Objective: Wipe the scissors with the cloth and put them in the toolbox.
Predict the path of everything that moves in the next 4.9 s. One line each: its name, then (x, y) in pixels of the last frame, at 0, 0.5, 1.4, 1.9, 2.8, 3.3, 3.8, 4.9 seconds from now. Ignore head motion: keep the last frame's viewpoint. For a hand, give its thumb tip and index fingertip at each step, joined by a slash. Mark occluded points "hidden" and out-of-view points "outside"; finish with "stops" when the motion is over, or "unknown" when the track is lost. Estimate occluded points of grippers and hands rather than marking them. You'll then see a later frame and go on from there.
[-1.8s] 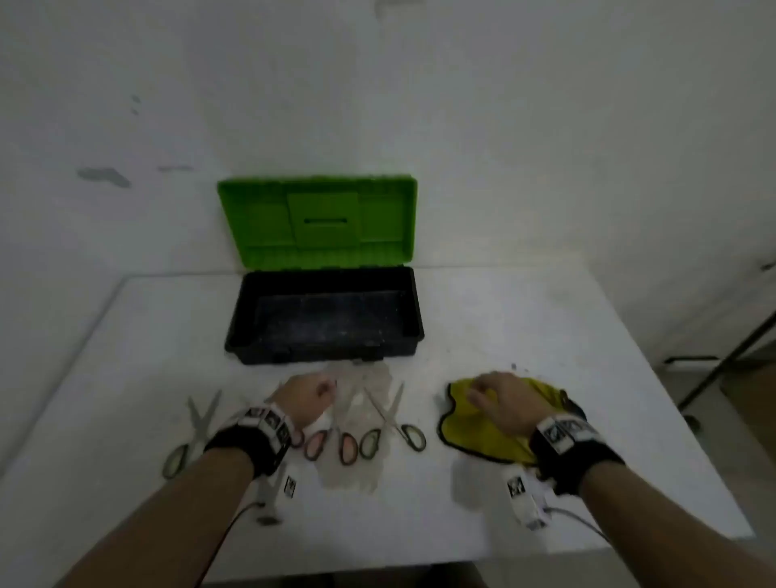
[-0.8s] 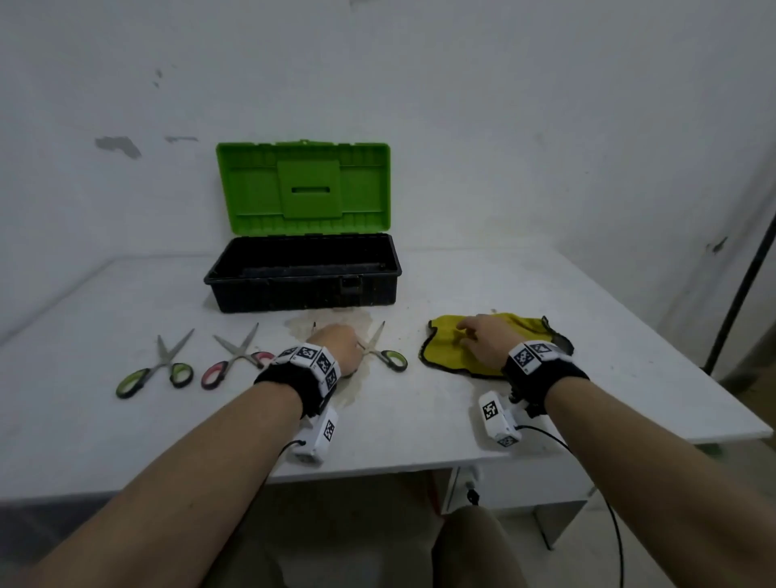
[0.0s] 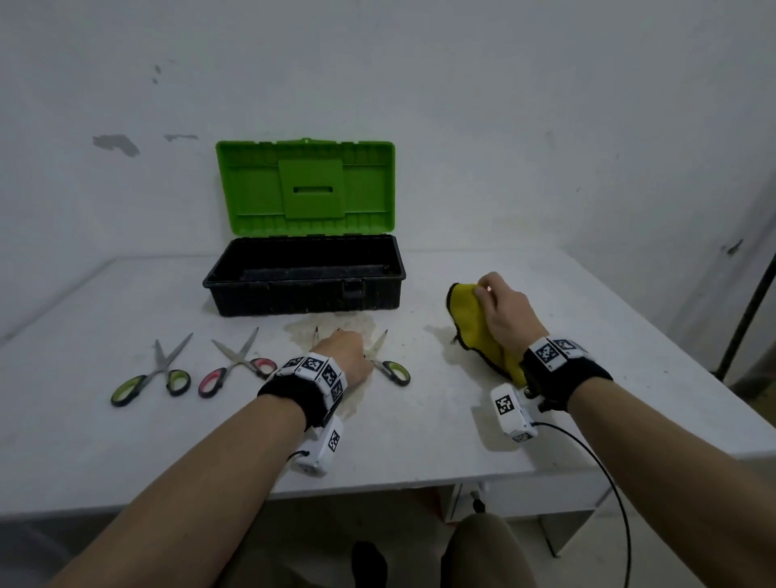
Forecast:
green and black handled scissors: (372, 358) (378, 355) (383, 346) (392, 344) (398, 350) (399, 347) (401, 353) (403, 352)
yellow cloth with black trim: (480, 331) (471, 322) (461, 360) (446, 361) (444, 332) (427, 345) (424, 360) (426, 360)
left hand: (364, 362)/(354, 370) (367, 347)/(372, 353) (387, 347)/(380, 358) (398, 348)/(391, 356) (404, 350)/(400, 364) (406, 348)/(399, 362) (408, 352)/(397, 367) (408, 357)/(393, 370)
right hand: (480, 286)/(481, 295) (474, 279)/(467, 284) (450, 315)/(444, 320) (429, 325)/(428, 323) (430, 308)/(431, 307) (413, 331)/(411, 324) (407, 334)/(404, 333) (410, 332)/(408, 330)

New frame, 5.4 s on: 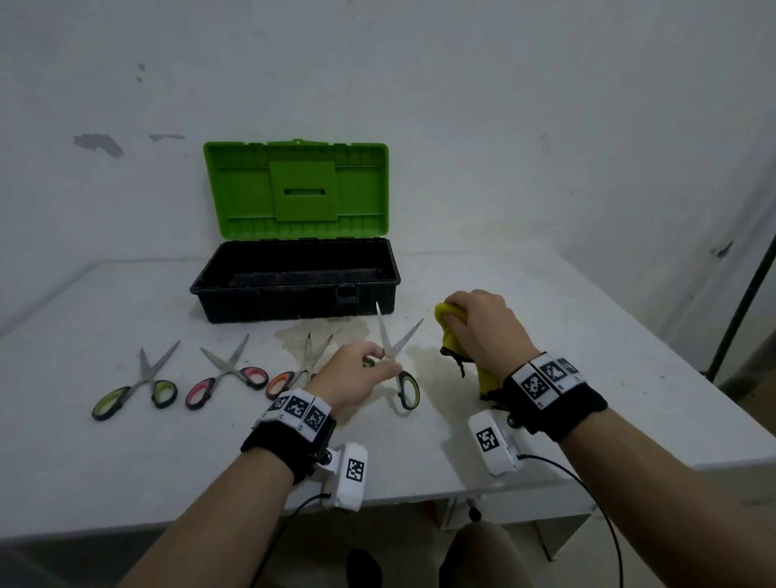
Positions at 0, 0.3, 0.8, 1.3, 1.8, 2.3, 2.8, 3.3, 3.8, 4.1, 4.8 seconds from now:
yellow cloth with black trim: (458, 343) (452, 359) (441, 364) (436, 362) (431, 364) (422, 367) (443, 338) (445, 334) (445, 343) (441, 347) (442, 348)
left hand: (398, 360)/(389, 366) (376, 364)/(381, 361) (387, 350)/(379, 342) (384, 335)/(385, 339) (380, 336)/(388, 351) (389, 341)/(396, 356) (391, 347)/(395, 364) (390, 342)/(398, 356) (386, 333)/(393, 347) (397, 343)/(399, 363) (398, 343)/(401, 362)
right hand: (445, 309)/(445, 312) (435, 324)/(433, 325) (421, 331)/(419, 328) (419, 330)/(416, 325) (421, 341)/(413, 326) (403, 347)/(402, 339) (432, 312)/(434, 310) (436, 309)/(441, 310) (432, 310)/(434, 311) stops

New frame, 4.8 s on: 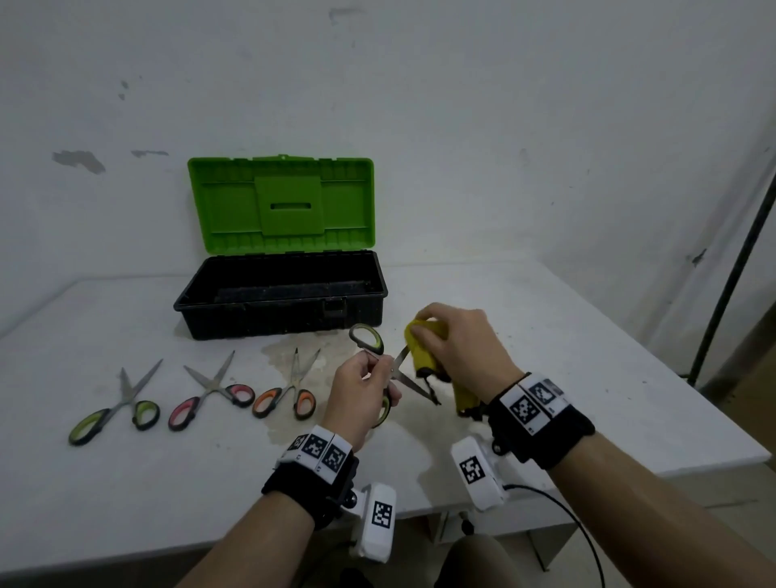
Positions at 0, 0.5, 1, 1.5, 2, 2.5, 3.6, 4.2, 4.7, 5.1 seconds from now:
yellow cloth with black trim: (429, 360) (427, 359) (403, 382) (416, 389) (410, 396) (418, 401) (421, 405) (422, 412) (441, 387) (438, 386)
left hand: (386, 356)/(389, 375) (369, 351)/(376, 358) (361, 349)/(385, 357) (368, 351)/(392, 355) (372, 353)/(397, 355) (373, 354)/(397, 358) (373, 351)/(395, 356) (372, 350)/(393, 361) stops
right hand: (415, 325)/(417, 323) (413, 324)/(414, 322) (382, 365)/(380, 356) (400, 363)/(392, 356) (388, 372)/(385, 369) (397, 373)/(398, 370) (399, 374)/(395, 371) (395, 389)/(388, 383) (416, 362)/(412, 354) (416, 366)/(409, 363)

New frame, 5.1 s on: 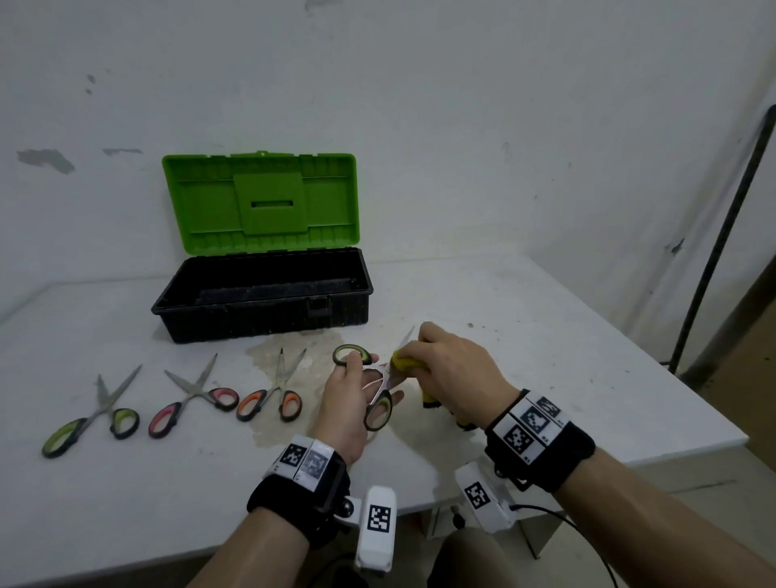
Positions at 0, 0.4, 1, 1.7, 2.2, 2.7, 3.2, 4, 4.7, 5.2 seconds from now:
green and black handled scissors: (386, 370) (390, 371) (396, 378) (371, 367) (373, 367) (364, 371) (369, 372) (383, 372) (389, 375) (383, 378)
yellow cloth with black trim: (424, 383) (414, 390) (427, 380) (448, 379) (447, 378) (437, 385) (425, 390) (403, 381) (410, 388) (412, 398)
left hand: (355, 352)/(378, 363) (363, 350)/(385, 357) (366, 353)/(387, 362) (367, 367)/(371, 364) (374, 382)/(366, 362) (360, 378)/(358, 376) (366, 370)/(366, 374) (379, 371)/(381, 383) (391, 375)/(380, 384) (390, 390)/(372, 389)
right hand: (402, 363)/(395, 360) (395, 351)/(405, 363) (412, 343)/(421, 358) (435, 334)/(430, 333) (445, 324)/(435, 334) (435, 333)/(440, 343) (415, 348)/(408, 341) (401, 363)/(393, 345) (397, 369)/(392, 361) (392, 379)/(387, 370)

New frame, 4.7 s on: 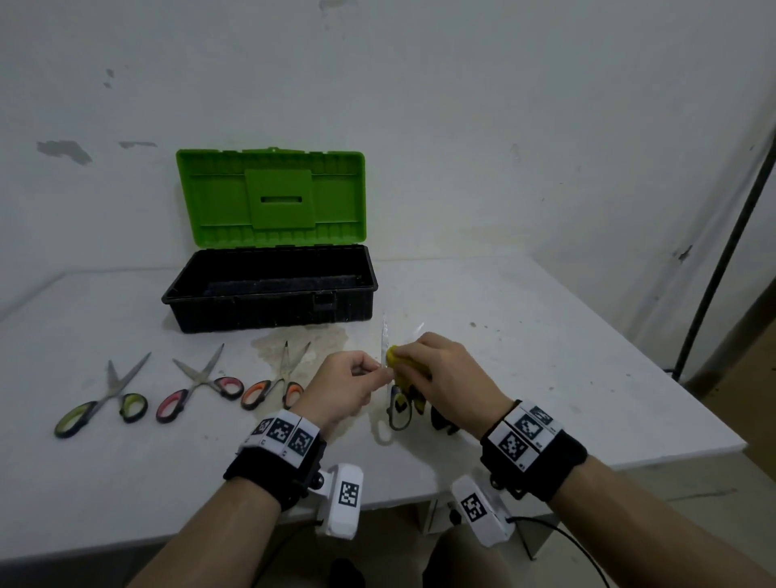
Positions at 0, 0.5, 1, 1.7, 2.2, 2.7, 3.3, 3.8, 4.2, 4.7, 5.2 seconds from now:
green and black handled scissors: (390, 370) (385, 372) (389, 374) (375, 365) (375, 367) (376, 382) (375, 375) (381, 358) (371, 356) (364, 359) (367, 364)
yellow cloth with black trim: (411, 382) (412, 392) (419, 402) (425, 351) (428, 352) (428, 374) (423, 389) (421, 384) (415, 386) (407, 383) (392, 376)
left hand: (393, 370)/(381, 378) (391, 384)/(373, 382) (395, 379)/(381, 383) (379, 372)/(364, 374) (380, 374)/(365, 379) (381, 387)/(369, 391) (363, 385)/(370, 379) (373, 360)/(357, 345) (362, 354)/(366, 352) (354, 349)/(359, 363) (362, 348)/(369, 372)
right hand: (398, 363)/(394, 356) (393, 373)/(389, 364) (395, 364)/(395, 366) (419, 331)/(420, 332) (425, 323)/(420, 320) (424, 338)/(424, 347) (405, 347)/(402, 345) (405, 342)/(403, 343) (404, 343)/(401, 345) (396, 357)/(395, 340) (378, 350)/(380, 346)

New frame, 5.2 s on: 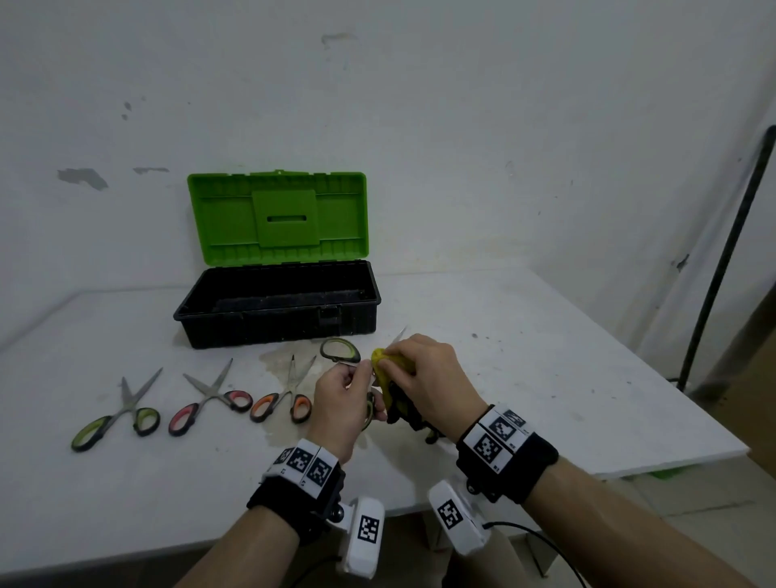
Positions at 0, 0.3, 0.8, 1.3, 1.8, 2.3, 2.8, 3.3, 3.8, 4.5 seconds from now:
yellow cloth with black trim: (396, 386) (410, 370) (412, 363) (405, 378) (402, 383) (404, 394) (412, 398) (414, 398) (415, 384) (390, 395)
left hand: (367, 359)/(374, 382) (367, 362)/(375, 382) (367, 362)/(375, 380) (370, 359)/(376, 377) (371, 358)/(377, 377) (371, 360)/(378, 378) (373, 361)/(379, 379) (375, 366)/(382, 386) (351, 360)/(369, 377) (345, 371)/(371, 375)
right hand: (382, 360)/(384, 357) (406, 335)/(408, 336) (412, 340)/(410, 342) (394, 358)/(394, 363) (395, 358)/(394, 366) (391, 366)/(393, 374) (395, 363)/(396, 369) (401, 355)/(402, 363) (398, 357)/(398, 357) (393, 387)/(374, 381)

